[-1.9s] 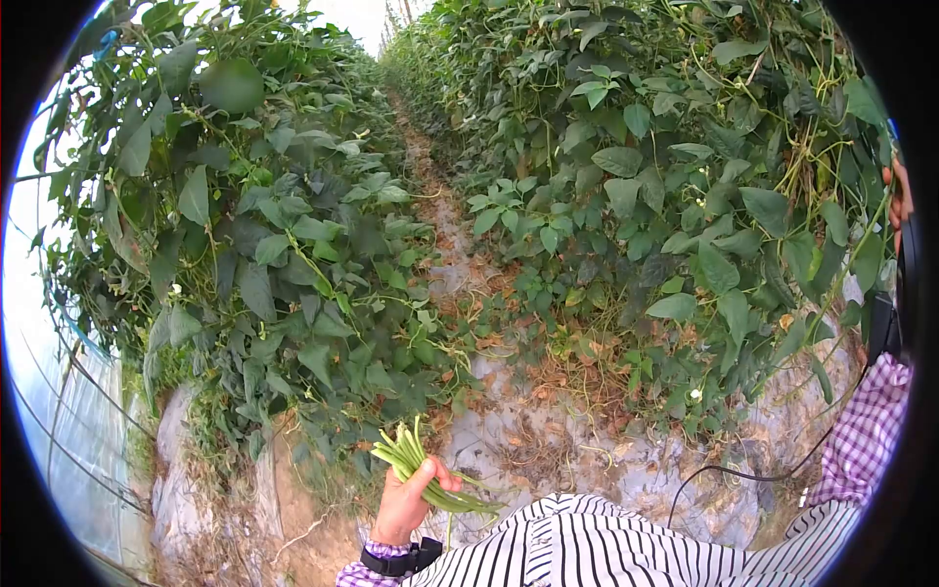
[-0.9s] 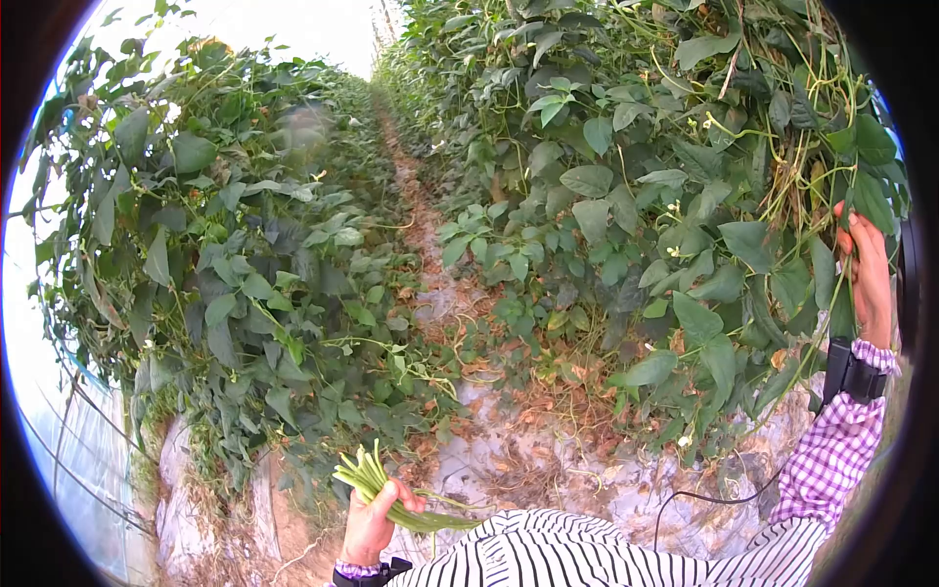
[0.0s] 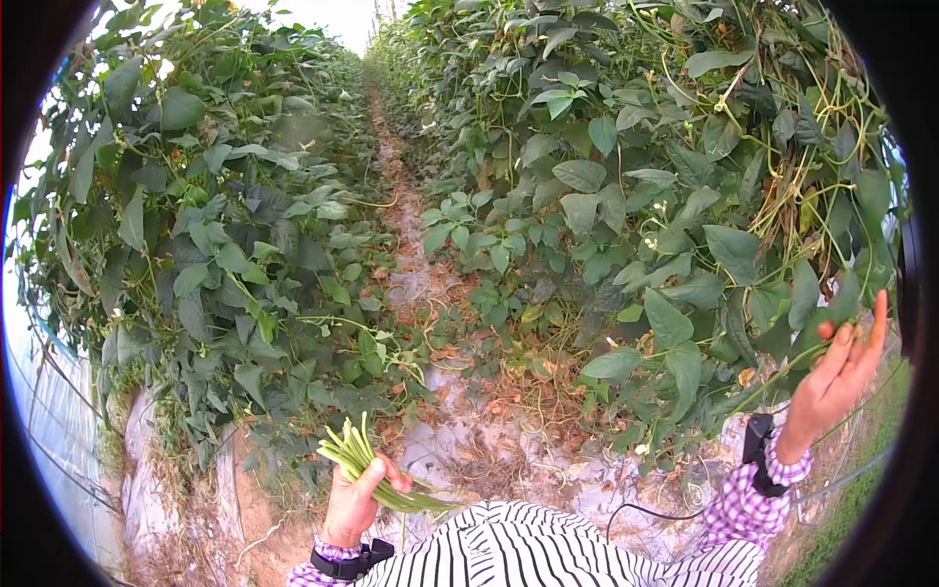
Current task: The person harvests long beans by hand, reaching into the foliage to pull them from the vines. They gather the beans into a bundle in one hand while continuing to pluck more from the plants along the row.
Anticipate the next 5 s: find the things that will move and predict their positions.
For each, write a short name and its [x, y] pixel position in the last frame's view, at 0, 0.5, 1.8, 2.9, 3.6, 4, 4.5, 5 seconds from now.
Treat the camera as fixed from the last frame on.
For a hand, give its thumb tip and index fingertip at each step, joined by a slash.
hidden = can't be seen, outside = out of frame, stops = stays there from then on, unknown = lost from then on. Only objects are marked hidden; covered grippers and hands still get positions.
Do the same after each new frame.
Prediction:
bundle of long green beans: [367, 471] [423, 449] [366, 494] [333, 542] outside outside [116, 548] [90, 512]
long green bean: [781, 374] [468, 452] [373, 472] hidden hidden hidden hidden hidden
left hand: [379, 460]/[389, 475] [445, 449]/[458, 438] [380, 490]/[391, 483] [341, 542]/[349, 535] outside [168, 584]/outside [115, 544]/[118, 549] [88, 508]/[93, 513]
right hand: [842, 325]/[861, 292] [476, 429]/[470, 414] [366, 453]/[360, 447] [314, 519]/[301, 503] outside [75, 469]/[70, 458] unknown

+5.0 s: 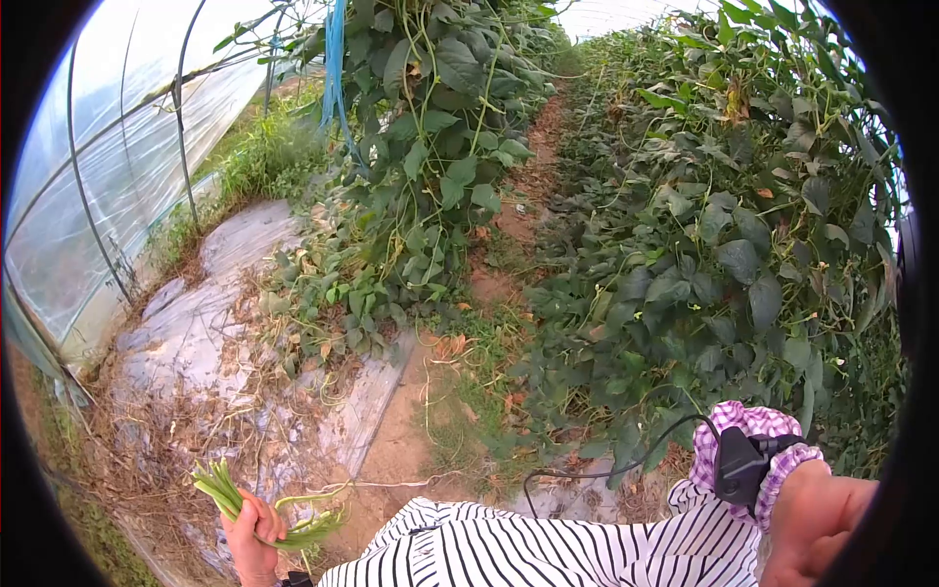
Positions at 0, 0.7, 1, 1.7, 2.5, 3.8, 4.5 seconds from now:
bundle of long green beans: [246, 512] [253, 498] [256, 499] [250, 499] [240, 467] [241, 432] [262, 501]
left hand: [244, 502]/[256, 512] [256, 486]/[266, 498] [257, 489]/[267, 500] [250, 487]/[261, 501] [243, 454]/[253, 470] [266, 442]/[276, 468] [261, 484]/[274, 502]

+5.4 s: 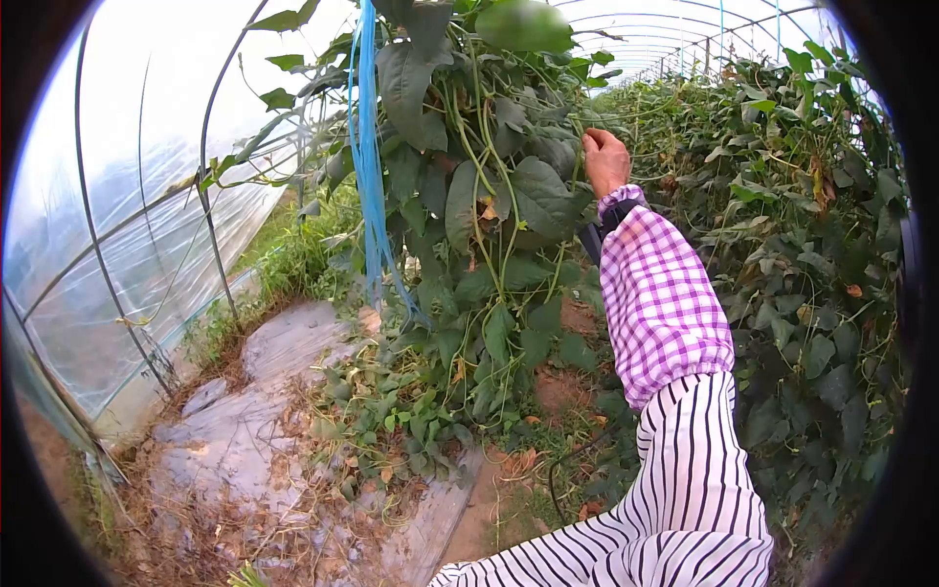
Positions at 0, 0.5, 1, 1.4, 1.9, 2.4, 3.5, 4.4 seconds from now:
bundle of long green beans: outside [288, 563] [329, 535] [387, 517] [359, 555] outside [288, 570] hidden
long green bean: [590, 267] [584, 242] [523, 311] [417, 528] hidden hidden hidden hidden

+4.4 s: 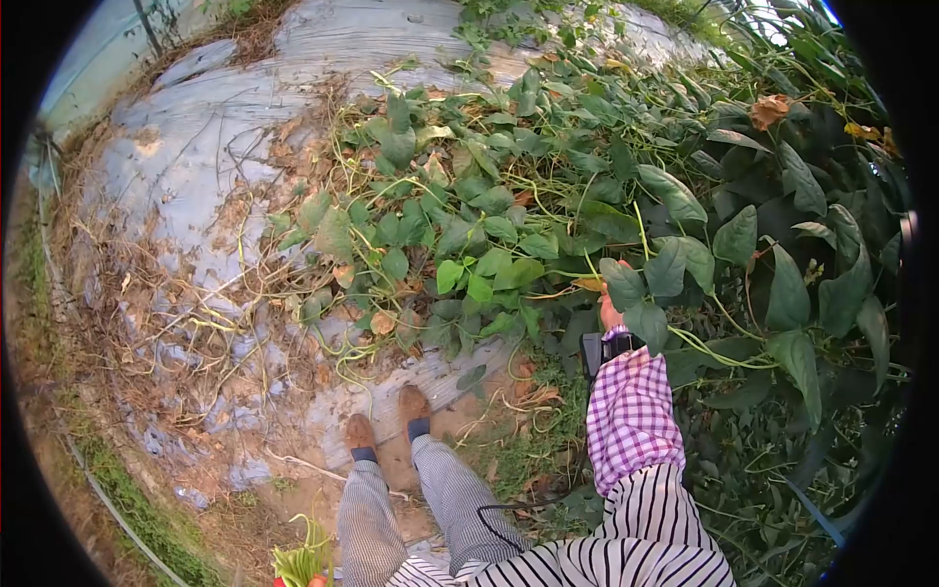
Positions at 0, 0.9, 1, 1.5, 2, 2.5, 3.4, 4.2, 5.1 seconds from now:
bundle of long green beans: hidden [275, 493] [274, 491] [260, 490] [274, 493] [273, 477] [274, 471] [300, 449] [366, 439]
long green bean with hooked tip: hidden [312, 423] [274, 436] hidden hidden hidden hidden hidden hidden
curly green bean: [349, 360] [349, 360] [349, 360] [349, 360] [347, 363] [347, 439] hidden hidden hidden
curved green bean: hidden [328, 344] [328, 344] [328, 344] [328, 344] [328, 344] [324, 339] [348, 362] hidden

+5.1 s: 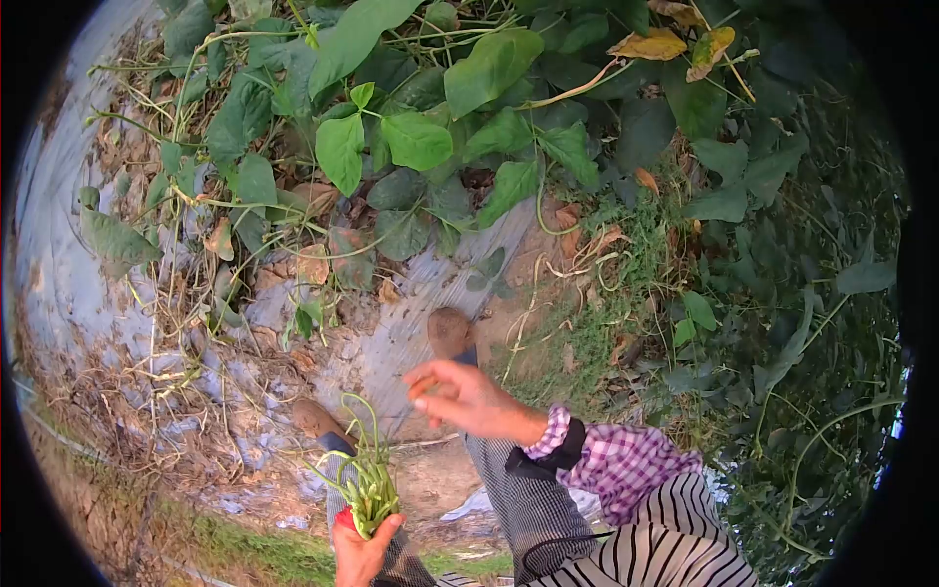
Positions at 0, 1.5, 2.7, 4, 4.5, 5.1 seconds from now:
bundle of long green beans: [367, 496] [309, 570] hidden hidden hidden hidden
thin curled green bean: [541, 217] [488, 372] hidden hidden hidden hidden
left hand: [395, 519]/[387, 503] [321, 585]/[322, 575] unknown
right hand: [433, 392]/[423, 377] [503, 379]/[494, 359] unknown

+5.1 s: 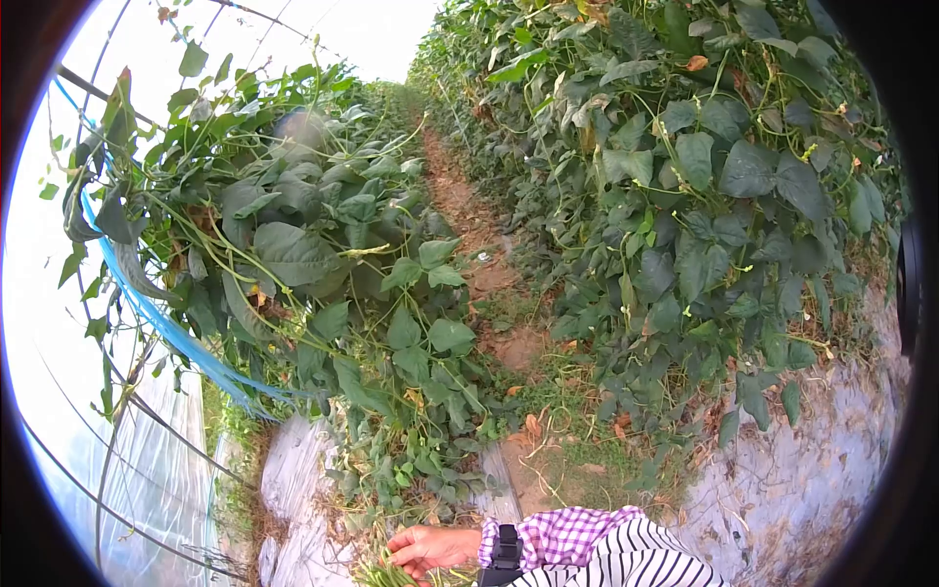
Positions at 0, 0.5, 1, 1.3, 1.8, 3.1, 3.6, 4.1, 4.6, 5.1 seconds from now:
bundle of long green beans: [389, 575] [404, 579] [409, 582] [366, 574] outside outside [193, 572] [172, 513] [170, 480] [179, 440]
left hand: outside/[394, 572] [419, 585]/[408, 566] [417, 582]/[421, 578] [371, 567]/[371, 564] [320, 581]/[320, 576] outside unknown
right hand: [392, 557]/[385, 556] [401, 557]/[396, 558] [403, 566]/[390, 558] [397, 577]/[377, 554] outside [398, 529]/[406, 531] [366, 495]/[372, 497] [329, 478]/[336, 481] [301, 493]/[305, 496] [279, 424]/[285, 425]

